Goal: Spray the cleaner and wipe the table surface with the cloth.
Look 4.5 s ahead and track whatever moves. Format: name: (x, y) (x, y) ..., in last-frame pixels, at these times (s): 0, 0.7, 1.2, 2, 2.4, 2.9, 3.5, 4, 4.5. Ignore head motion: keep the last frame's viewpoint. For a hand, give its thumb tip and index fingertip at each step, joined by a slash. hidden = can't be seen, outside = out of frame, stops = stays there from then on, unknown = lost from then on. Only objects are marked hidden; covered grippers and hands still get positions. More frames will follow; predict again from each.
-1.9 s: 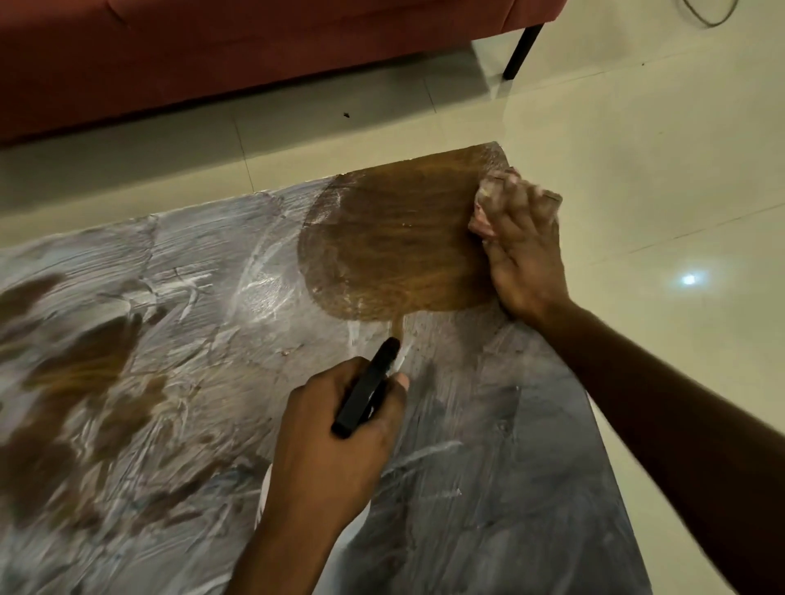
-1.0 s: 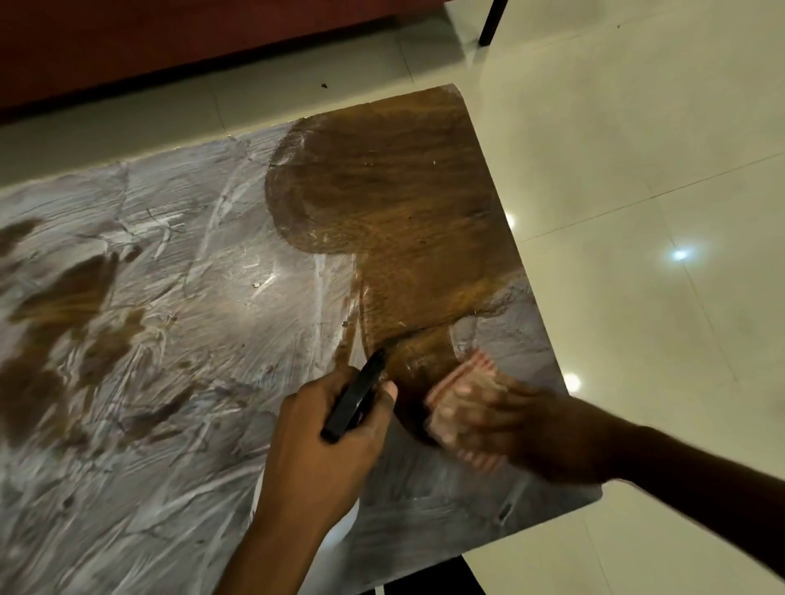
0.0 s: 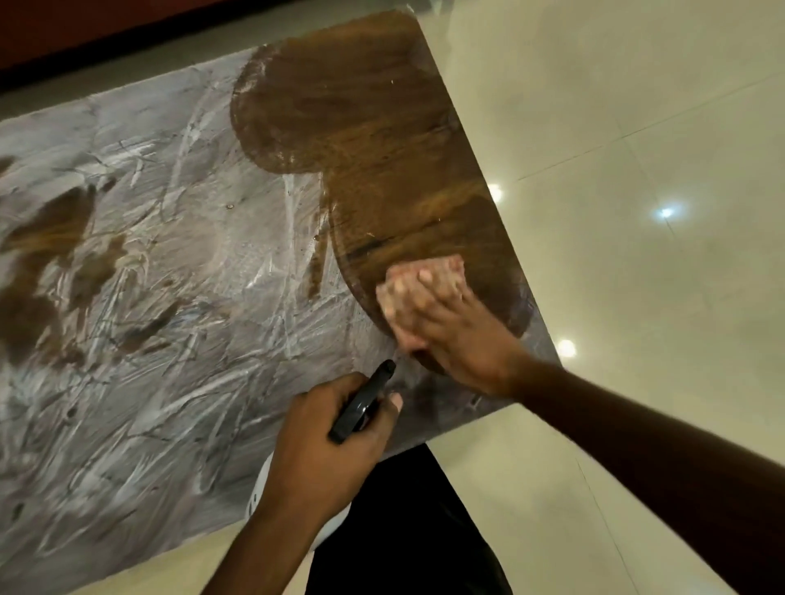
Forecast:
white spray bottle with black trigger: (321, 464) (289, 546) (213, 548) (141, 525) (112, 485) (101, 371) (124, 313) (50, 298) (24, 281)
red checked cloth: (423, 301) (433, 425) (321, 435) (299, 468) (330, 278) (386, 156) (303, 231) (196, 255) (274, 48)
left hand: (394, 397)/(372, 420) (364, 466)/(352, 488) (267, 449)/(258, 480) (196, 418)/(168, 469) (155, 381)/(167, 406) (155, 270)/(158, 299) (174, 228)/(167, 263) (106, 222)/(83, 216) (53, 188)/(68, 241)
right hand: (434, 359)/(402, 324) (444, 466)/(409, 433) (315, 501)/(281, 461) (331, 482)/(281, 465) (283, 332)/(285, 278) (374, 193)/(366, 145) (325, 271)/(283, 243) (218, 326)/(180, 308) (253, 82)/(255, 37)

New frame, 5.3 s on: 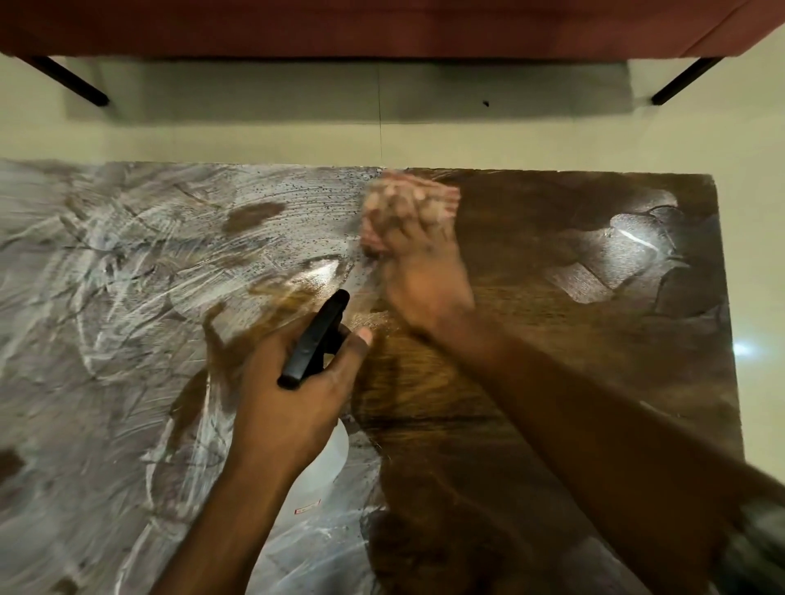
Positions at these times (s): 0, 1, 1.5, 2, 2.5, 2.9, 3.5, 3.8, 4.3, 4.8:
white spray bottle with black trigger: (304, 410) (200, 519) outside outside outside outside outside outside outside outside
red checked cloth: (410, 215) (415, 334) (301, 479) (450, 488) outside outside (199, 581) (282, 476) (131, 573) (285, 296)
left hand: (365, 322)/(358, 331) (277, 432)/(266, 441) outside outside outside outside outside outside outside (21, 524)/(34, 533)
right hand: (386, 260)/(375, 208) (428, 383)/(394, 336) (320, 574)/(287, 535) (400, 509)/(432, 455) outside outside outside (294, 528)/(263, 477) outside (256, 333)/(270, 278)

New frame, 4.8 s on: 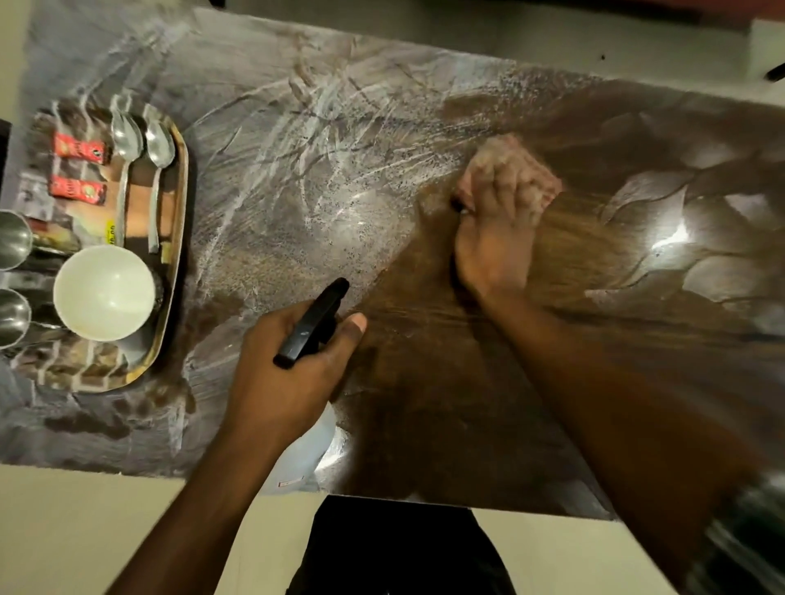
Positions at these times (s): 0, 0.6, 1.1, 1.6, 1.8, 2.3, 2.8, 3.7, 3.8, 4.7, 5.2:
white spray bottle with black trigger: (297, 388) (353, 292) (352, 235) (266, 273) (238, 303) (184, 318) (173, 329) (165, 370) (150, 377) (68, 575) outside
red checked cloth: (507, 182) (636, 91) (398, 189) (338, 169) (325, 257) (299, 113) (486, 65) (282, 23) (269, 111) (220, 418) (418, 466)
left hand: (356, 317)/(330, 339) (403, 216)/(394, 236) (394, 161)/(385, 165) (311, 200)/(294, 211) (280, 240)/(274, 257) (231, 234)/(224, 263) (227, 251)/(202, 286) (209, 298)/(206, 307) (198, 305)/(201, 307) (138, 504)/(124, 532) (71, 591)/outside
right hand: (471, 215)/(487, 166) (603, 114)/(622, 71) (439, 210)/(402, 182) (341, 231)/(310, 198) (365, 287)/(312, 283) (286, 190)/(269, 150) (447, 94)/(459, 44) (267, 76)/(248, 26) (261, 155)/(237, 110) (236, 493)/(202, 449) (370, 491)/(403, 447)

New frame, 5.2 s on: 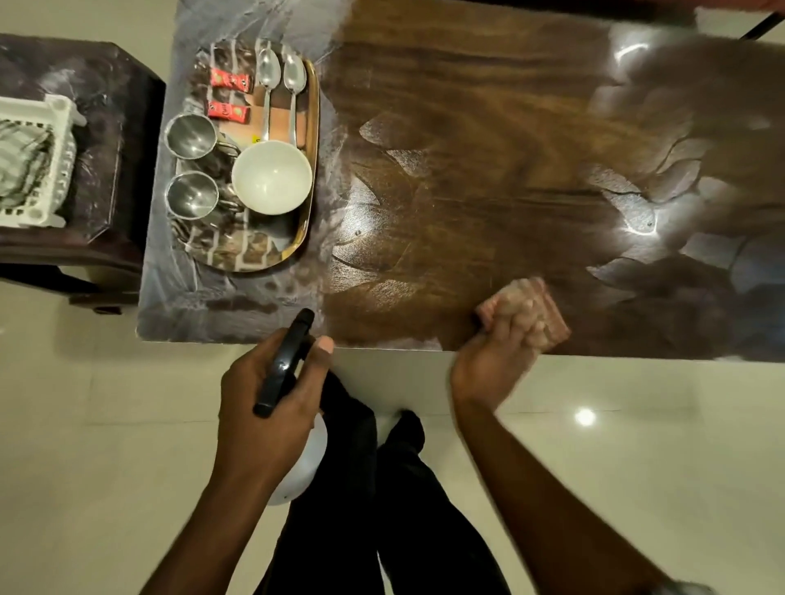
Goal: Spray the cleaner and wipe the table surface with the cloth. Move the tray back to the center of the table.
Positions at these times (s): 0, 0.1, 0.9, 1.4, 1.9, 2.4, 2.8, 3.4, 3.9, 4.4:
white spray bottle with black trigger: (282, 407) (271, 406) (176, 322) (171, 319) (184, 324) stops
red checked cloth: (522, 317) (457, 313) (454, 320) (360, 286) stops
patterned tray with cups, bowl, spoons and candies: (245, 157) (245, 157) (245, 157) (245, 157) (245, 157) (245, 146) (254, 154) (273, 48) outside outside
left hand: (324, 341)/(323, 363) (306, 334)/(307, 360) (155, 263)/(172, 259) (170, 275)/(154, 262) (243, 375)/(220, 357) (248, 267)/(239, 264) (260, 277)/(245, 273) (189, 187)/(169, 165) outside outside
right hand: (487, 338)/(509, 300) (414, 349)/(427, 304) (443, 352)/(432, 309) (335, 331)/(329, 286) (310, 160)/(309, 131) (263, 11)/(256, 7) (265, 40)/(259, 41) outside outside outside

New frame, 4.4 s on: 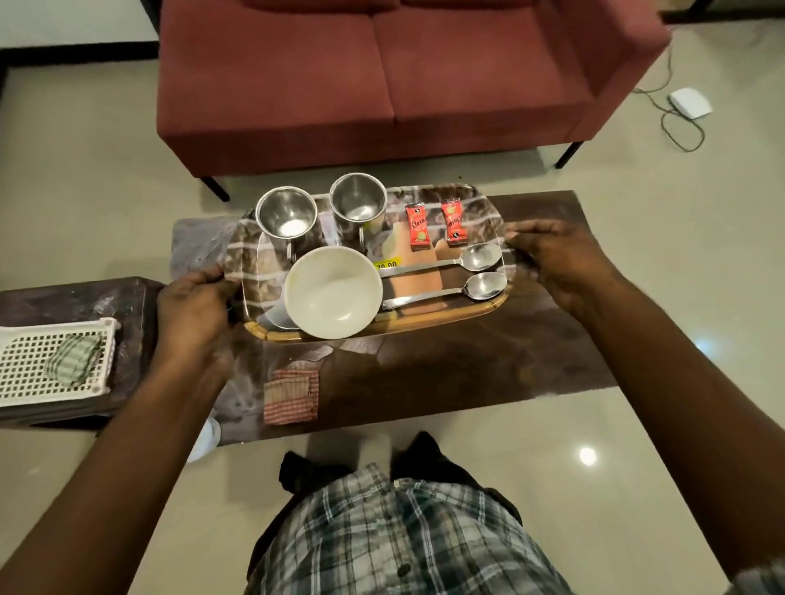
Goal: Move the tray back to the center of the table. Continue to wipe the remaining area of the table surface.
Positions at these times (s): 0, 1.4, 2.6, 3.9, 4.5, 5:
white spray bottle with black trigger: (200, 438) (200, 438) (200, 438) (200, 438) (200, 438) (192, 393)
red checked cloth: (292, 396) (292, 396) (292, 396) (292, 396) (293, 393) (304, 384)
patterned tray with cups, bowl, spoons and candies: (368, 261) (420, 287) (418, 299) (426, 292) stops
left hand: (240, 287)/(248, 269) (352, 297)/(349, 291) (352, 310)/(353, 303) (219, 377)/(228, 366) (169, 460)/(145, 410) (187, 352)/(191, 353)
right hand: (509, 241)/(502, 236) (492, 276)/(490, 274) (484, 288)/(483, 285) (315, 374)/(307, 360) (272, 432)/(269, 393) (290, 405)/(279, 377)

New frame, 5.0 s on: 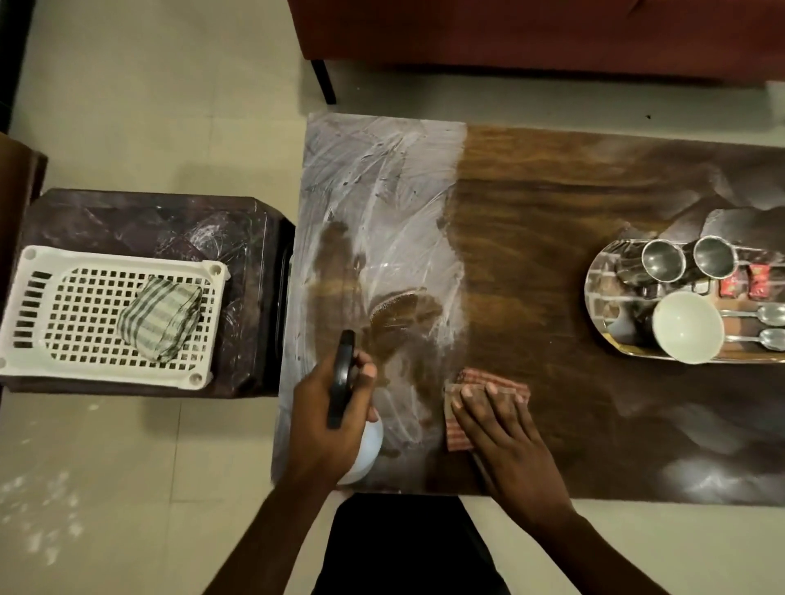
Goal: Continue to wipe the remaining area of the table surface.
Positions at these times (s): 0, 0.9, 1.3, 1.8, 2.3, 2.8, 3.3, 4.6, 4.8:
white spray bottle with black trigger: (350, 420) (341, 340) (323, 338) (319, 358) (321, 369) (322, 407) (349, 502) outside (271, 592)
red checked cloth: (485, 409) (372, 216) (446, 141) (388, 127) (331, 113) (497, 199) (463, 324) (437, 386) (419, 361)
left hand: (368, 364)/(371, 364) (367, 265)/(371, 275) (343, 264)/(349, 271) (337, 287)/(340, 284) (334, 302)/(337, 296) (351, 344)/(349, 354) (388, 449)/(382, 470) (314, 542)/(309, 562) (299, 531)/(291, 557)
right hand: (477, 448)/(462, 400) (373, 249)/(351, 223) (392, 149)/(403, 115) (360, 143)/(359, 110) (306, 138)/(296, 107) (473, 221)/(468, 187) (464, 348)/(445, 315) (423, 432)/(409, 393) (370, 392)/(387, 352)

